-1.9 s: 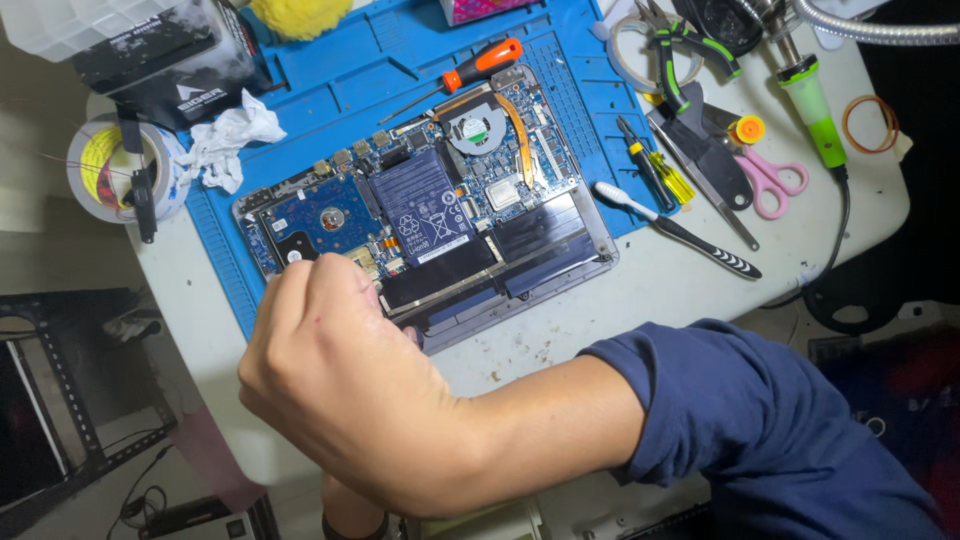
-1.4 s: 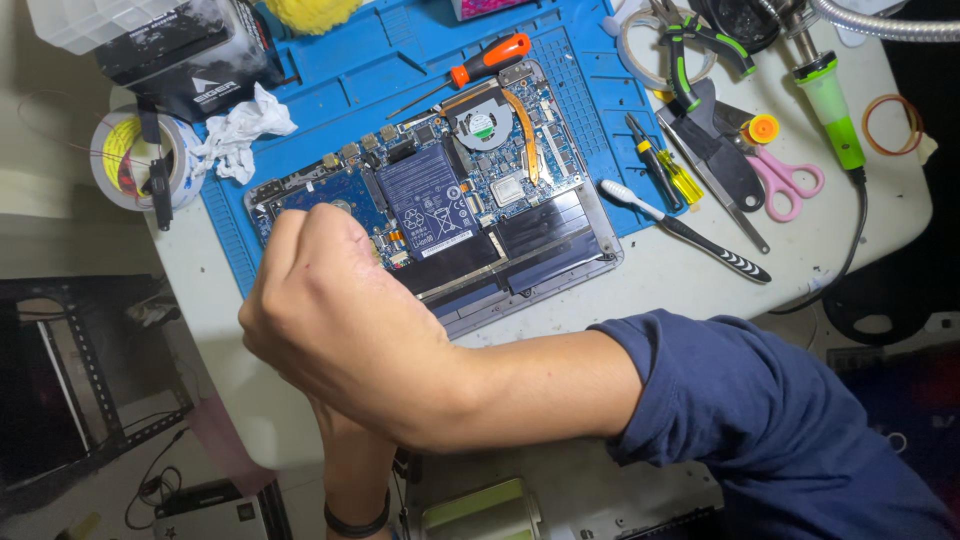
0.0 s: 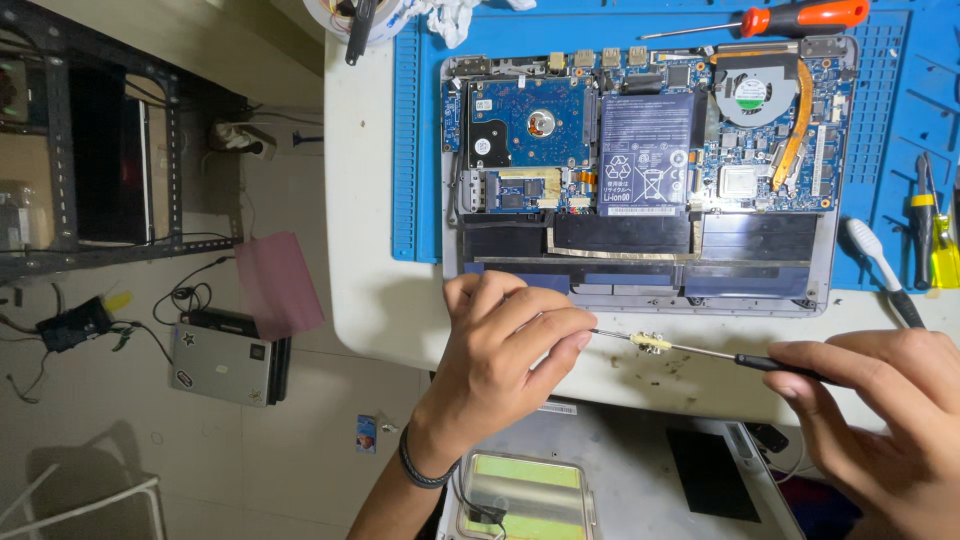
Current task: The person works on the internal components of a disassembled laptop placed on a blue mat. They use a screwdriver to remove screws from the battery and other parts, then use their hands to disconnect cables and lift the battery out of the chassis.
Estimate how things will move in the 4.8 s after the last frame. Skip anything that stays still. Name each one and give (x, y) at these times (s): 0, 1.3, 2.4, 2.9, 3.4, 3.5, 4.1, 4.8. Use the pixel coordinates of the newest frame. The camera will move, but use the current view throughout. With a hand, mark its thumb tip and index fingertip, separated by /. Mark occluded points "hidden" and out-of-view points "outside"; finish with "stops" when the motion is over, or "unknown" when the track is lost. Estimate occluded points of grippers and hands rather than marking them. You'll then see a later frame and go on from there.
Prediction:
thin black-handled screwdriver with a magnet on its shaft: (735, 357) (750, 370) (919, 120) (899, 130) (893, 167) (813, 198) (657, 217) outside
left hand: (580, 320)/(588, 329) (680, 420)/(654, 433) (490, 330)/(477, 305) (542, 274)/(504, 222) (545, 274)/(504, 209) (545, 274)/(504, 210) (554, 275)/(514, 211) (569, 296)/(549, 238)
right hand: (778, 370)/(783, 345) (681, 426)/(671, 419) (936, 152)/(948, 148) (881, 189)/(916, 197) (873, 190)/(849, 183) (816, 204)/(799, 194) (693, 221)/(658, 184) outside

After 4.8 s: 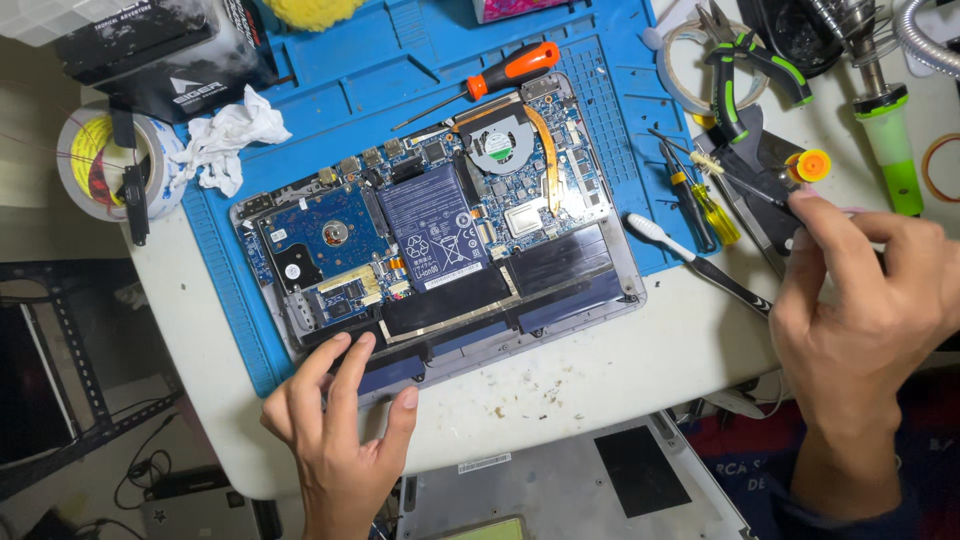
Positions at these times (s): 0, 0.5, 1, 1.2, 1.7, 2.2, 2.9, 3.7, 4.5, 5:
thin black-handled screwdriver with a magnet on its shaft: (753, 191) (762, 139) (773, 154) (741, 200) (682, 325) (648, 359) (645, 361) (610, 388) (598, 400) (617, 402)
left hand: (405, 389)/(369, 342) (390, 397)/(361, 359) (388, 396)/(362, 359) (393, 395)/(367, 360) (519, 361)/(518, 334) (541, 356)/(539, 340) (539, 372)/(539, 362) (515, 386)/(521, 409) (491, 408)/(492, 405) (361, 426)/(377, 413)
right hand: (822, 230)/(798, 200) (839, 189)/(803, 142) (847, 189)/(806, 157) (819, 224)/(786, 209) (769, 339)/(727, 351) (720, 342)/(696, 345) (712, 336)/(684, 337) (676, 386)/(648, 374) (672, 432)/(650, 386) unknown

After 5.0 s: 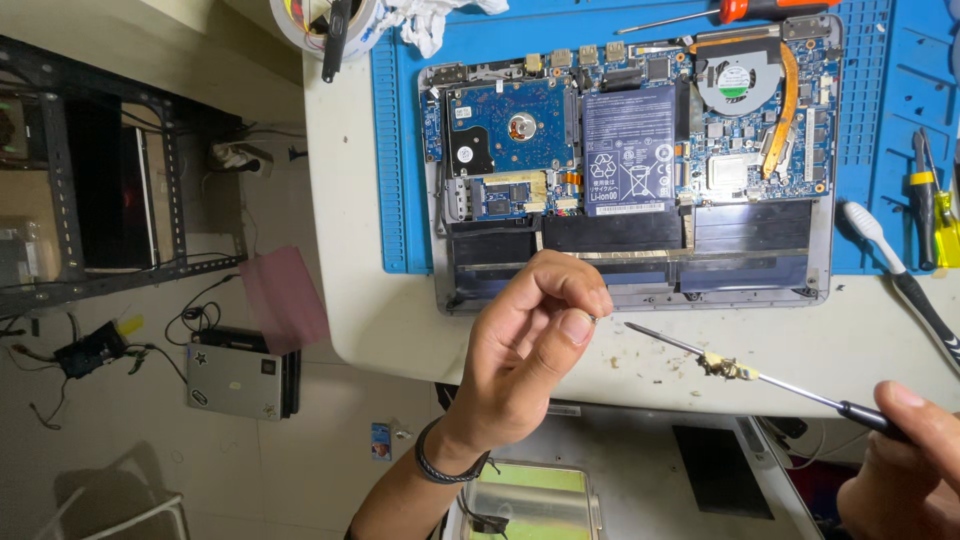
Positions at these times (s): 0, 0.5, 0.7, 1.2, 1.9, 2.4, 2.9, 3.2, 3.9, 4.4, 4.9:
thin black-handled screwdriver with a magnet on its shaft: (787, 391) (806, 399) (801, 394) (774, 369) (747, 364) (857, 465) outside outside outside (922, 362) (880, 463)
grey laptop bottom cover: (622, 477) (622, 477) (622, 477) (622, 477) (622, 477) (622, 477) (649, 516) (682, 482) (667, 401) (646, 417) (638, 442)
left hand: (578, 320)/(590, 314) (593, 323)/(601, 315) (597, 320)/(603, 315) (602, 346)/(601, 338) (669, 337)/(676, 333) (427, 485)/(470, 446) (501, 499)/(500, 499) (454, 539)/(453, 509) (455, 376)/(477, 341) (452, 388)/(462, 399) (453, 445)/(466, 436)

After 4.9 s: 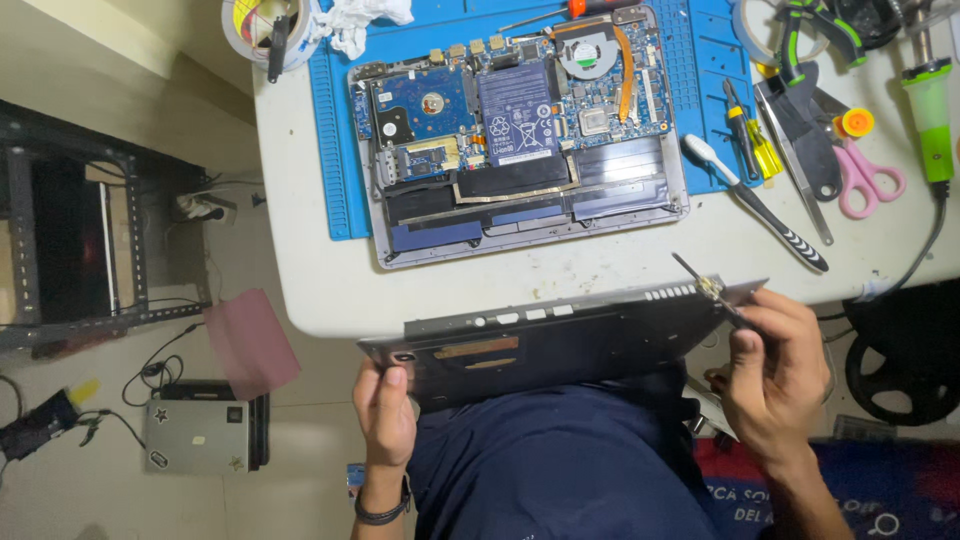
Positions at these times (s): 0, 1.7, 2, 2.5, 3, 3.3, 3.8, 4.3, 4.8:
thin black-handled screwdriver with a magnet on its shaft: (729, 309) (825, 129) (751, 138) (813, 168) (768, 169) (798, 180) (774, 168) (775, 177) (663, 187)
grey laptop bottom cover: (555, 345) (581, 418) stops
black and white toothbrush: (751, 202) (751, 202) (730, 181) (750, 202) (752, 173) (756, 177) (750, 153) (740, 138) (740, 138)
small black screwdriver with yellow band: (738, 127) (738, 127) (738, 127) (738, 127) (738, 127) (749, 136) (737, 139) (729, 148) (729, 148)
small translucent yellow screwdriver: (763, 153) (763, 153) (763, 153) (795, 168) (784, 161) (777, 157) (778, 170) stops
right hand: (745, 329)/(745, 314) (835, 147)/(842, 133) (746, 156)/(769, 140) (812, 178)/(820, 169) (781, 174)/(782, 170) (788, 174)/(793, 173) (750, 189)/(777, 165) (785, 190)/(802, 175) (678, 202)/(679, 182)

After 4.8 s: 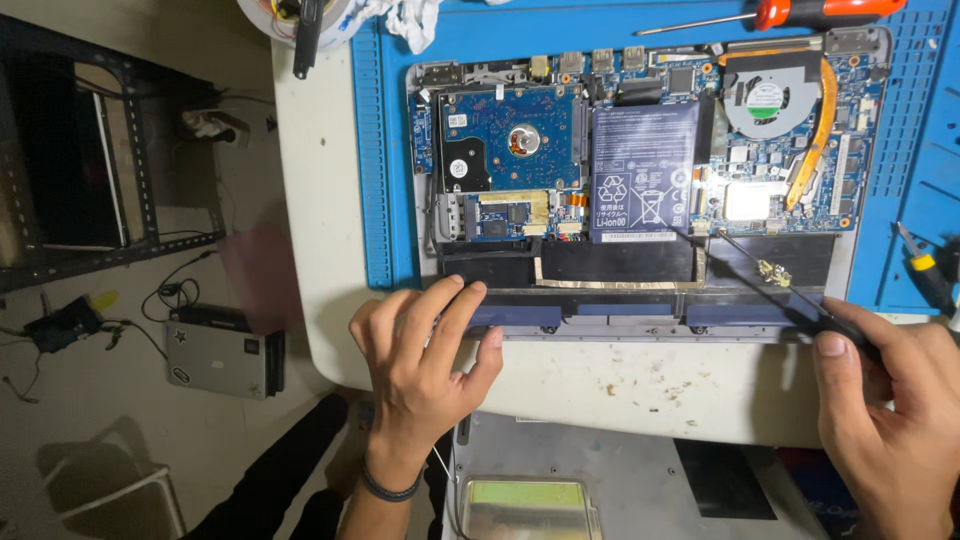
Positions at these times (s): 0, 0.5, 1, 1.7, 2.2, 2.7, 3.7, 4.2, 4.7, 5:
thin black-handled screwdriver with a magnet on its shaft: (813, 305) (826, 302) (795, 313) (831, 304) (852, 289) (933, 282) (868, 303) (698, 419) (690, 435) (681, 444)
left hand: (494, 326)/(483, 291) (594, 283)/(605, 230) (644, 253)/(641, 207) (678, 208)/(682, 170) (700, 203)/(709, 164) (692, 213)/(704, 161) (708, 281)/(715, 212) (635, 417)/(635, 417) (609, 418)/(601, 446) (600, 421)/(601, 458)
right hand: (833, 335)/(839, 303) (831, 323)/(835, 296) (821, 314)/(821, 308) (835, 311)/(820, 316) (833, 311)/(824, 299) (904, 319)/(928, 291) (893, 355)/(895, 316) (762, 416)/(746, 404) (756, 455)/(738, 421) (756, 474)/(728, 438)

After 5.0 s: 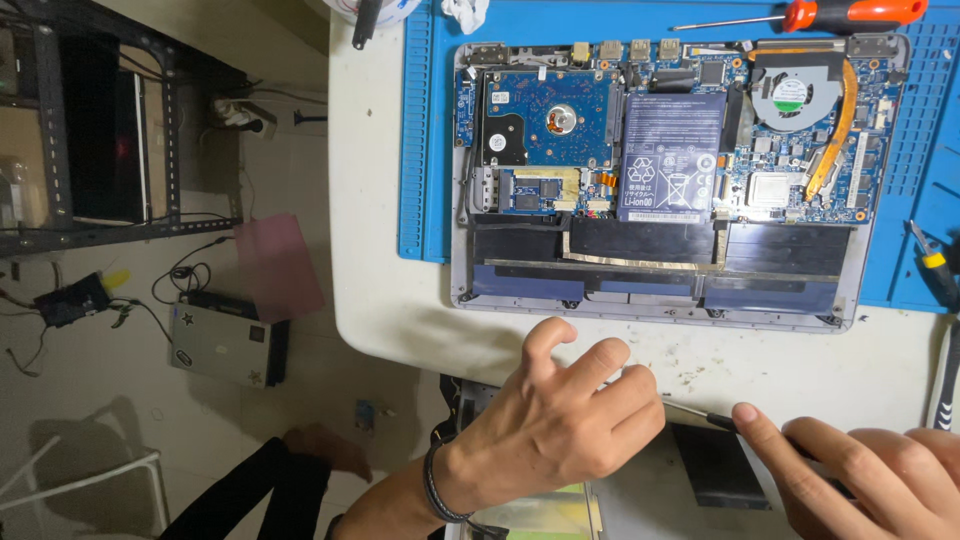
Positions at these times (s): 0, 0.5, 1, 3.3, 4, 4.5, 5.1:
thin black-handled screwdriver with a magnet on its shaft: (699, 414) (784, 403) (772, 421) hidden hidden hidden (593, 217)
left hand: (628, 374)/(625, 412) (587, 364)/(587, 369) (577, 354)/(548, 353) (585, 287)/(571, 223) (586, 281)/(570, 220) (582, 278)/(568, 221) (583, 291)/(569, 232)
right hand: (774, 443)/(746, 408) (841, 432)/(841, 403) (829, 440)/(840, 417) unknown

